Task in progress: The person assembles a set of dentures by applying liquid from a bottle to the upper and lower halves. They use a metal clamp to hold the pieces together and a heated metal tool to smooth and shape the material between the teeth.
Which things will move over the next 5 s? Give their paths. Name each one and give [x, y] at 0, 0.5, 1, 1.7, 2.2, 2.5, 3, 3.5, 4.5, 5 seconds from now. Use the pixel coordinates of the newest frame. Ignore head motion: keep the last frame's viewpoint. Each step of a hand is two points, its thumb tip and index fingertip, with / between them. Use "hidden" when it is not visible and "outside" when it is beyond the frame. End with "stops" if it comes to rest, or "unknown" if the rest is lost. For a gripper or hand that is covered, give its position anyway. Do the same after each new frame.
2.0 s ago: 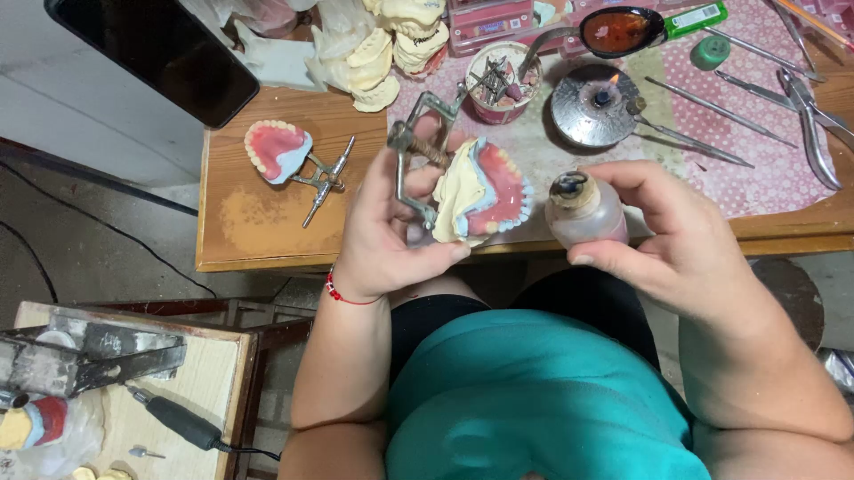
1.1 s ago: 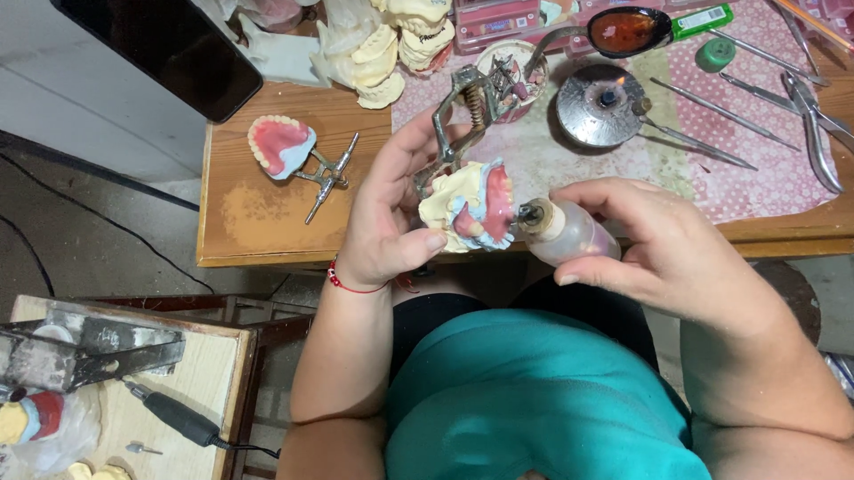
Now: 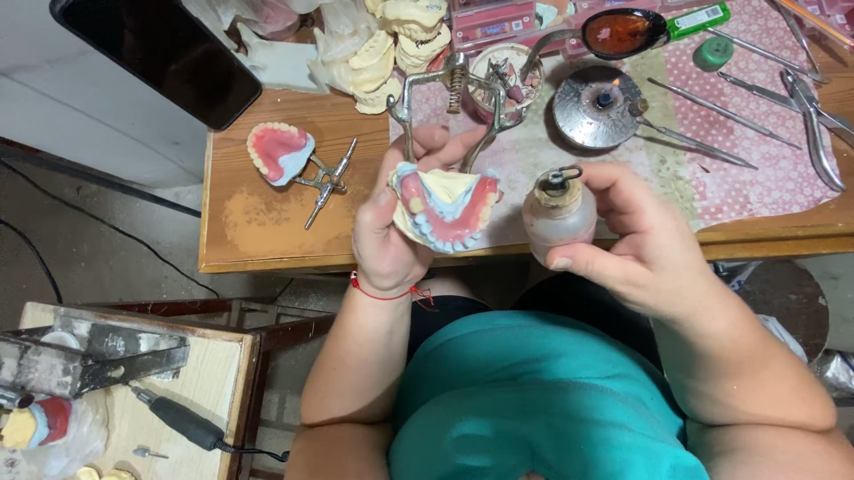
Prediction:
lower denture model on metal clamp: [446, 195] [437, 189] [442, 182] [438, 203] [434, 208] [434, 201] [431, 198] [435, 196] [413, 194] [422, 188]
plastic squeeze bottle torch: [559, 217] [538, 221] [516, 236] [524, 237] [561, 221] [556, 231] [550, 233] [546, 243] [607, 211] [786, 169]
left hand: [395, 187]/[437, 148] [387, 174]/[437, 150] [387, 173]/[440, 152] [380, 180]/[442, 157] [372, 182]/[419, 141] [377, 187]/[425, 136] [364, 177]/[402, 139] [372, 178]/[411, 131] [360, 159]/[384, 137] [367, 163]/[407, 144]
right hand: [555, 262]/[565, 180] [526, 267]/[549, 186] [504, 282]/[522, 200] [517, 282]/[528, 203] [554, 261]/[580, 188] [554, 274]/[575, 190] [549, 279]/[570, 194] [551, 291]/[564, 201] [608, 253]/[637, 180] unknown

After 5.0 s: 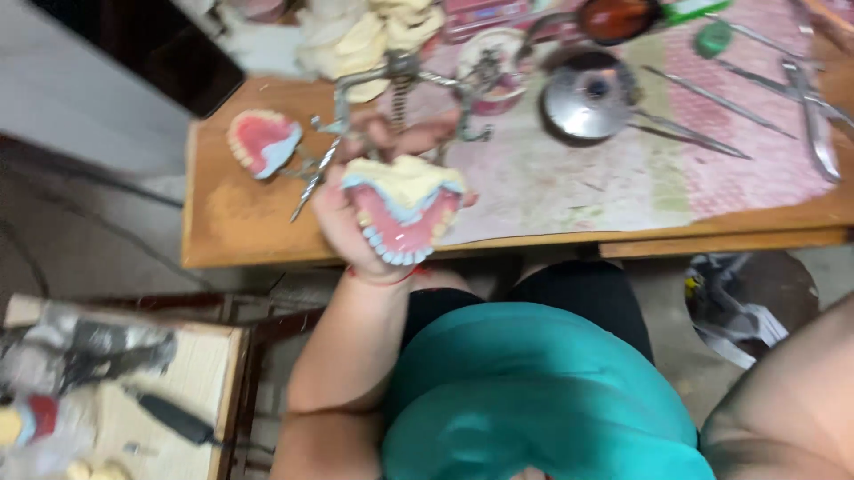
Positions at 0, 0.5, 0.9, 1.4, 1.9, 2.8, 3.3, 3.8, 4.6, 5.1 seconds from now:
lower denture model on metal clamp: [403, 189] [479, 142] [500, 167] [526, 158] [524, 133] [503, 132] [502, 130] [504, 131] [499, 132] [497, 131]
plastic squeeze bottle torch: [780, 167] outside outside stops
metal wax spatula: [689, 135] [689, 135] [692, 135] [717, 141] [703, 92] [733, 48] [726, 72] [703, 77] [635, 142] [640, 143]
left hand: [346, 164]/[386, 144] [446, 173]/[428, 136] [480, 229]/[397, 85] [501, 192]/[502, 138] [498, 172]/[491, 105] [491, 172]/[472, 114] [488, 170]/[469, 113] [490, 170]/[473, 113] [484, 165]/[476, 112] [485, 165]/[474, 113]

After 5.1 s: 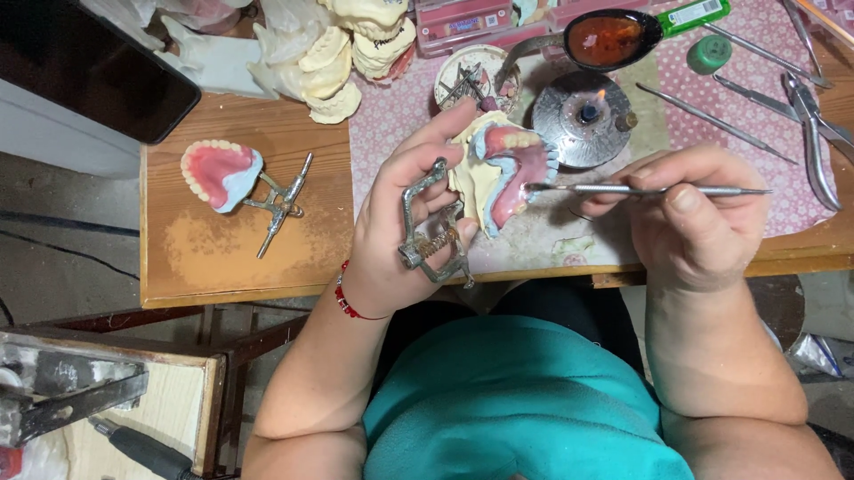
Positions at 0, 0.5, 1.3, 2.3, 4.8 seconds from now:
lower denture model on metal clamp: [486, 183] [484, 180] [480, 173] [485, 182] [191, 309]
plastic squeeze bottle torch: outside outside outside [721, 200] hidden
metal wax spatula: [649, 191] [646, 217] [684, 160] stops
left hand: [472, 222]/[459, 160] [469, 221]/[454, 157] [474, 219]/[439, 149] [468, 231]/[448, 158] [228, 333]/[73, 336]
right hand: [672, 199]/[646, 182] [661, 233]/[641, 216] [698, 164]/[691, 151] [670, 241]/[719, 175] [630, 225]/[635, 212]

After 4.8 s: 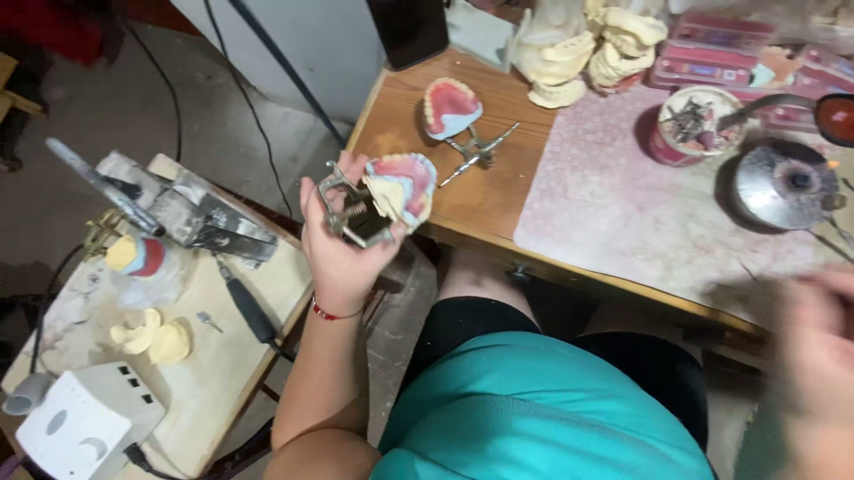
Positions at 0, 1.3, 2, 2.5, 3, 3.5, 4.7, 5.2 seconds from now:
lower denture model on metal clamp: [387, 193] [389, 152] stops
upper denture model on metal hinge bar: [454, 113] [638, 297] [702, 265] [704, 221] [692, 205] [678, 214] [661, 186] [651, 188]
plastic squeeze bottle torch: hidden hidden outside outside [741, 267] [766, 270] [715, 260] [712, 255]
left hand: [401, 226]/[315, 171] [556, 334]/[558, 232] [694, 326]/[711, 232] [692, 253]/[708, 176] [683, 223]/[696, 167] [659, 234]/[685, 175] [667, 245]/[662, 158] [658, 242]/[656, 160]
right hand: [794, 289]/[805, 279] [686, 222]/[673, 214] outside outside [689, 293]/[756, 245] [711, 280]/[792, 251] [660, 273]/[746, 234] [661, 266]/[740, 234]

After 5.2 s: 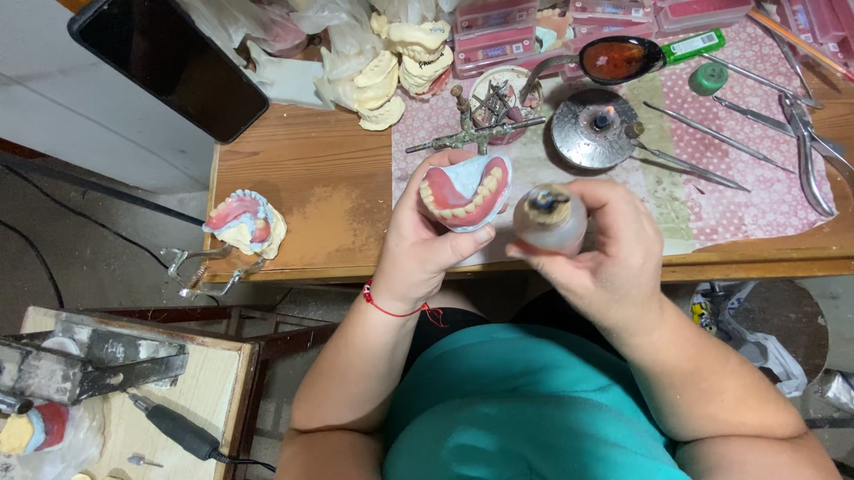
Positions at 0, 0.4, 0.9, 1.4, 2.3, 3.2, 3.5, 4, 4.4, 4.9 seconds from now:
upper denture model on metal hinge bar: [466, 187] [464, 191] [464, 174] [462, 174] [455, 177] [468, 172] [472, 168] [471, 162] [468, 161] [465, 187]
plastic squeeze bottle torch: [548, 221] [554, 208] [531, 230] [559, 194] [563, 206] [554, 214] [537, 223] [563, 222] [531, 241] [530, 252]
left hand: [492, 233]/[467, 156] [488, 241]/[474, 161] [487, 218]/[468, 156] [484, 215]/[466, 174] [485, 212]/[451, 184] [491, 213]/[429, 198] [474, 202]/[431, 172] [401, 194]/[432, 148] [396, 194]/[430, 145] [411, 187]/[438, 165]
right hand: [511, 248]/[559, 196] [515, 237]/[565, 182] [492, 254]/[539, 206] [519, 219]/[579, 173] [517, 232]/[579, 172] [512, 239]/[565, 184] [497, 246]/[550, 198] [517, 255]/[580, 185] [491, 275]/[543, 216] [496, 298]/[542, 226]

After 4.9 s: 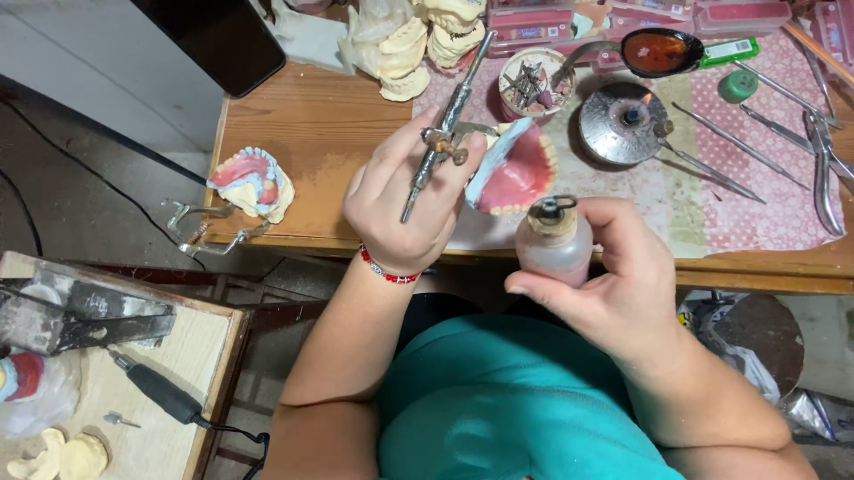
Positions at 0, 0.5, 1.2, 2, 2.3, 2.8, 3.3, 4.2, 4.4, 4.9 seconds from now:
upper denture model on metal hinge bar: [508, 167] [519, 165] [507, 162] [511, 171] [507, 170] [507, 175] [496, 189] [467, 184] [478, 189] [469, 193]
plastic squeeze bottle torch: [554, 243] [557, 243] [593, 228] [596, 208] [589, 220] [592, 201] [609, 212] [589, 225] [570, 237] [566, 257]
left hand: [453, 160]/[481, 140] [463, 156]/[489, 137] [449, 140]/[480, 131] [472, 144]/[489, 142] [472, 147]/[487, 146] [473, 146]/[488, 148] [465, 187]/[484, 155] [456, 166]/[451, 153] [449, 155]/[450, 168] [431, 161]/[444, 164]
right hand: [514, 286]/[569, 218] [519, 284]/[570, 222] [551, 252]/[607, 204] [552, 237]/[613, 176] [552, 247]/[602, 200] [550, 230]/[612, 174] [564, 251]/[622, 193] [547, 264]/[605, 197] [531, 280]/[586, 210] [530, 302]/[579, 232]

